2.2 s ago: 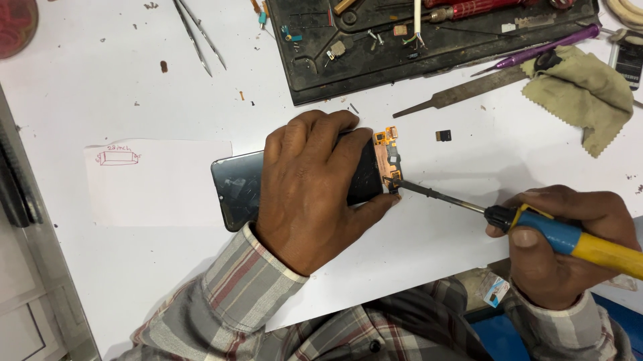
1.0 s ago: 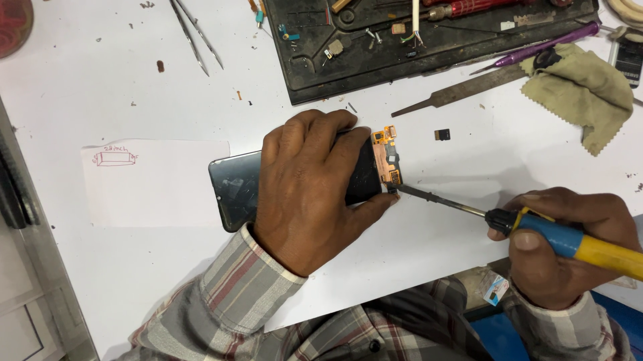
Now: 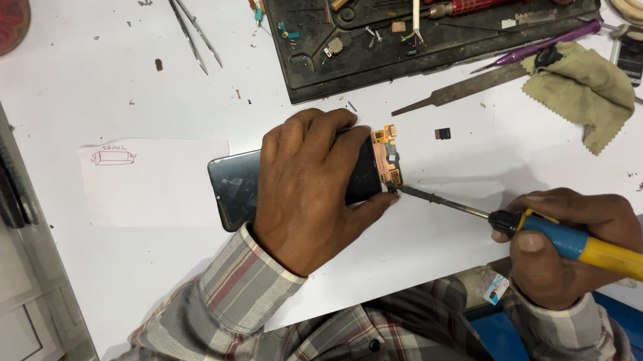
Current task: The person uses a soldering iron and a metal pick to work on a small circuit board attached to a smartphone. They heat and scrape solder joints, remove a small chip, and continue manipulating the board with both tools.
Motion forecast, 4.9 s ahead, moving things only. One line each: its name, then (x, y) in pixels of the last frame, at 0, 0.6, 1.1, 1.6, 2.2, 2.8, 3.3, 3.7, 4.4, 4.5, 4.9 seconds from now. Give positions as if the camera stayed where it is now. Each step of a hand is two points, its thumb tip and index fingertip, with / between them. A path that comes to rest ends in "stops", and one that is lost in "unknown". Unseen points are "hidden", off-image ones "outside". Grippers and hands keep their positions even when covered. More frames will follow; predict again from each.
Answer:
black smartphone screen with attached orange circuit board: (298, 183) (298, 182) (300, 181) (303, 182) (304, 188) (340, 207) (344, 214) (342, 221) (310, 239) (312, 241) (338, 214)
yellow and blue soldering iron: (542, 233) (563, 224) (578, 217) (592, 197) (594, 197) (614, 198) (615, 209) (616, 212) (598, 196) (598, 196) (603, 194)
left hand: (388, 203)/(364, 133) (388, 202)/(364, 132) (383, 204)/(375, 138) (401, 205)/(396, 163) (383, 156)/(377, 138) (412, 162)/(414, 162) (420, 168)/(421, 165) (425, 124)/(428, 135) (320, 60)/(377, 99) (326, 64)/(384, 99) (353, 134)/(371, 115)
right hand: (519, 219)/(547, 196) (547, 216)/(568, 198) (563, 210)/(584, 196) (592, 190)/(596, 188) (597, 190)/(599, 181) (628, 197)/(608, 191) (620, 210)/(614, 198) (626, 214)/(614, 202) (604, 212)/(588, 190) (603, 212)/(588, 192) (617, 205)/(603, 186)

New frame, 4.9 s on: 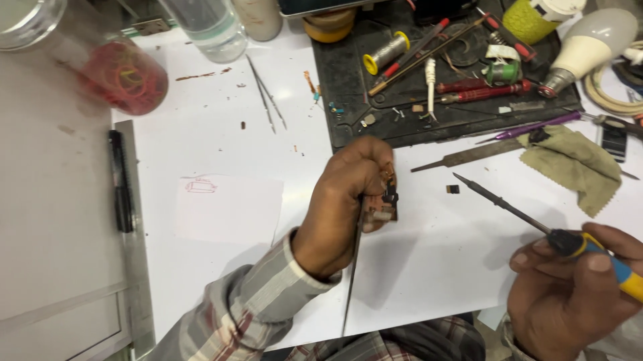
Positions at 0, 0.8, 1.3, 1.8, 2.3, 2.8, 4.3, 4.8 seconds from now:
black smartphone screen with attached orange circuit board: (359, 244) (383, 227) (368, 239) (362, 245) (357, 251) hidden (359, 220) (360, 219)
yellow and blue soldering iron: (586, 251) (560, 234) (564, 233) (569, 233) (576, 235) (582, 236) (543, 222) (548, 227)
left hand: (373, 185)/(387, 173) (392, 154)/(388, 147) (405, 191)/(403, 169) (387, 193)/(388, 182) (390, 186)/(392, 182) (412, 211)/(407, 199) (411, 252)/(419, 182) (415, 250)/(422, 196)
right hand: (595, 261)/(588, 245) (570, 237)/(563, 227) (576, 235)/(565, 225) (573, 239)/(573, 225) (581, 240)/(579, 228) (592, 240)/(583, 226) (560, 210)/(539, 215) (568, 214)/(543, 222)

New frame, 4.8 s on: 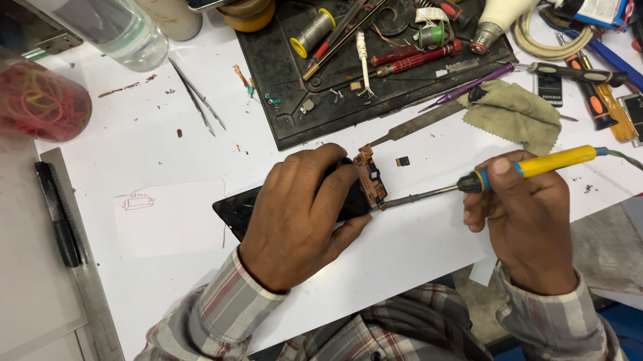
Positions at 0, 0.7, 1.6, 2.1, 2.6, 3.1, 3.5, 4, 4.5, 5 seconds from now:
black smartphone screen with attached orange circuit board: (301, 203) (295, 199) (295, 192) (296, 193) (295, 192) (295, 192) (282, 173) (298, 117) (288, 118) (288, 119)
yellow and blue soldering iron: (489, 178) (498, 173) (475, 176) (476, 176) stops
left hand: (364, 223)/(355, 168) (360, 213)/(353, 175) (336, 213)/(366, 195) (336, 214)/(366, 196) (337, 215)/(364, 198) (336, 216)/(365, 198) (323, 196)/(356, 165) (347, 121)/(370, 113) (305, 124)/(335, 101) (291, 129)/(322, 108)
right hand: (504, 162)/(485, 174) (514, 158)/(496, 169) (486, 162)/(470, 170) (490, 162)/(472, 171) (490, 162)/(474, 170) stops

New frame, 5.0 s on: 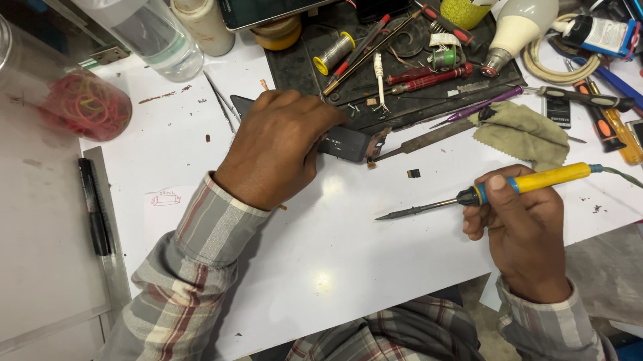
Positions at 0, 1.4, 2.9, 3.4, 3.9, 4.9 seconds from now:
black smartphone screen with attached orange circuit board: (306, 130) (285, 60) (316, 194) stops
left hand: (309, 140)/(339, 122) (300, 52)/(307, 39) (310, 192)/(326, 181) (310, 201)/(332, 187) (308, 202)/(332, 188) (305, 205)/(332, 188)
right hand: (498, 179)/(484, 185) (515, 168)/(495, 177) (510, 180)/(489, 189) stops

